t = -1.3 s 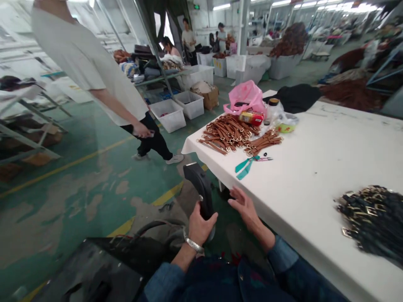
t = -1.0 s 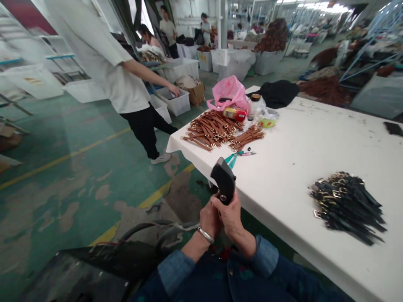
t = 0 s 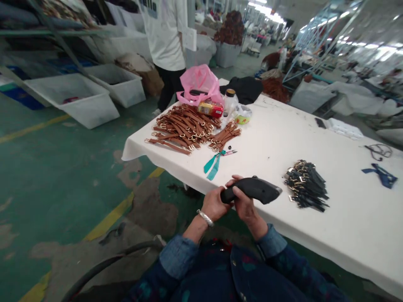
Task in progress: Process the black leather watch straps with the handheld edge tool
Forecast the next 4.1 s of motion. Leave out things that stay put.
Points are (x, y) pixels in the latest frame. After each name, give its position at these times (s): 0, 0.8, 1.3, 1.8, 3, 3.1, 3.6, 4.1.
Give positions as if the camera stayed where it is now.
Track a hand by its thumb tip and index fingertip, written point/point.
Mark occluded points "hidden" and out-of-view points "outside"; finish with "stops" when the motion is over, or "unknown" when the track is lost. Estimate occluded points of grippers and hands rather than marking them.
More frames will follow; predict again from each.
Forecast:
black handheld edge tool: (251, 190) (273, 194) (281, 195) (284, 194) (284, 186) (284, 186) (277, 186) (278, 192)
black leather strap with gold buckle: hidden hidden hidden hidden (295, 182) (296, 183) (290, 195) (290, 198)
right hand: (235, 190)/(233, 179) (279, 209)/(265, 203) (310, 202)/(308, 197) (308, 206)/(308, 193) (295, 185)/(296, 181) (295, 185)/(295, 181) (285, 193)/(285, 191) (287, 197)/(286, 195)

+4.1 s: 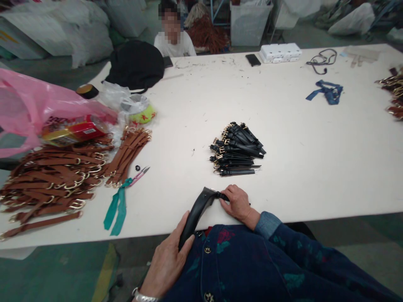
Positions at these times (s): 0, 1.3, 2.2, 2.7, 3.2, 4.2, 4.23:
black handheld edge tool: (195, 214) (198, 208) (199, 209) (198, 208) (199, 210) (197, 205) (195, 207)
left hand: (192, 235)/(186, 213) (195, 231)/(190, 209) (194, 232)/(190, 207) (193, 229)/(188, 206) (194, 232)/(191, 207) (193, 225)/(189, 202) (191, 226)/(188, 203)
right hand: (221, 199)/(222, 195) (222, 198)/(222, 200) (219, 187)/(221, 188) (223, 201)/(223, 197) (223, 200)/(223, 197) (228, 200)/(226, 195) (228, 200)/(226, 195)

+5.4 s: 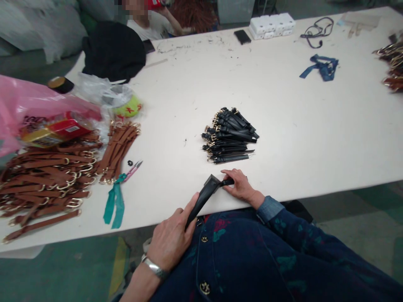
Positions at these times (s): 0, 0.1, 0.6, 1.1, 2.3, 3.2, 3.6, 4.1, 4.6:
black handheld edge tool: (202, 198) (199, 203) (192, 204) (192, 206) (203, 204) (193, 205) (207, 202) (205, 211) (194, 206)
left hand: (193, 219)/(195, 195) (189, 224)/(190, 199) (184, 226)/(183, 201) (186, 228)/(184, 203) (196, 224)/(196, 199) (189, 225)/(186, 200) (198, 224)/(199, 199) (196, 232)/(196, 206) (188, 226)/(188, 200)
right hand: (225, 187)/(222, 173) (225, 186)/(222, 175) (225, 186)/(223, 179) (224, 186)/(222, 182) (229, 194)/(227, 190) stops

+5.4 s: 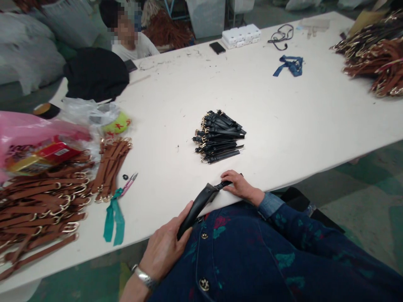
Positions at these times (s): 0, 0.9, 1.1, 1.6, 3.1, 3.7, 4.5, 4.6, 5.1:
black handheld edge tool: (197, 207) (199, 202) (197, 209) (190, 204) (205, 201) (200, 207) (192, 215) (194, 211) (191, 216)
left hand: (190, 226)/(190, 202) (192, 221)/(191, 198) (189, 228)/(190, 203) (187, 222)/(183, 200) (197, 222)/(200, 198) (192, 227)/(192, 204) (186, 234)/(183, 211) (188, 232)/(184, 209) (187, 235)/(182, 212)

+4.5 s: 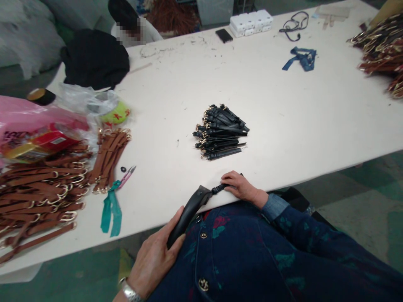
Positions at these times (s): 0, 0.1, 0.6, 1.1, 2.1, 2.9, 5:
black handheld edge tool: (189, 212) (191, 208) (188, 213) (189, 208) (187, 202) (217, 180) (214, 181)
black leather strap with gold buckle: (224, 185) (224, 185) (224, 186) (233, 178) (283, 148) stops
black leather strap with gold buckle: (225, 154) (225, 154) (225, 154) (225, 154) (221, 164) (222, 187) hidden
left hand: (182, 232)/(179, 208) (184, 230)/(181, 206) (182, 233)/(179, 209) (183, 228)/(179, 206) (183, 223)/(176, 202) (211, 194)/(213, 174) (201, 199)/(203, 177)
right hand: (226, 189)/(220, 184) (225, 189)/(219, 184) (224, 191)/(219, 185) (234, 181)/(232, 177) (219, 169)/(217, 165) (220, 195)/(214, 188) (215, 192)/(208, 187)

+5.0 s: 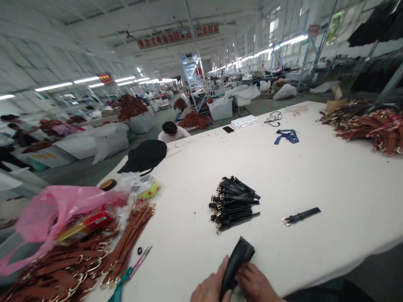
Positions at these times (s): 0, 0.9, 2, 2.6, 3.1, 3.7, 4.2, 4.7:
black handheld edge tool: (234, 264) (212, 284) (211, 287) (211, 287) (208, 299) (200, 291) (205, 298) (214, 296)
black leather strap with gold buckle: hidden (246, 267) (247, 264) (247, 265) (246, 265) (238, 263) (251, 269) (245, 259)
left hand: (222, 295)/(222, 259) outside/(202, 281) outside/(201, 284) outside/(202, 284) outside/(200, 295) outside/(190, 293) outside/(195, 297) outside/(205, 291)
right hand: (238, 284)/(229, 275) (242, 270)/(239, 263) (239, 266)/(239, 270) (240, 267)/(238, 262) (240, 270)/(240, 264) (238, 269)/(230, 262) (242, 266)/(234, 262) (244, 260)/(239, 253)

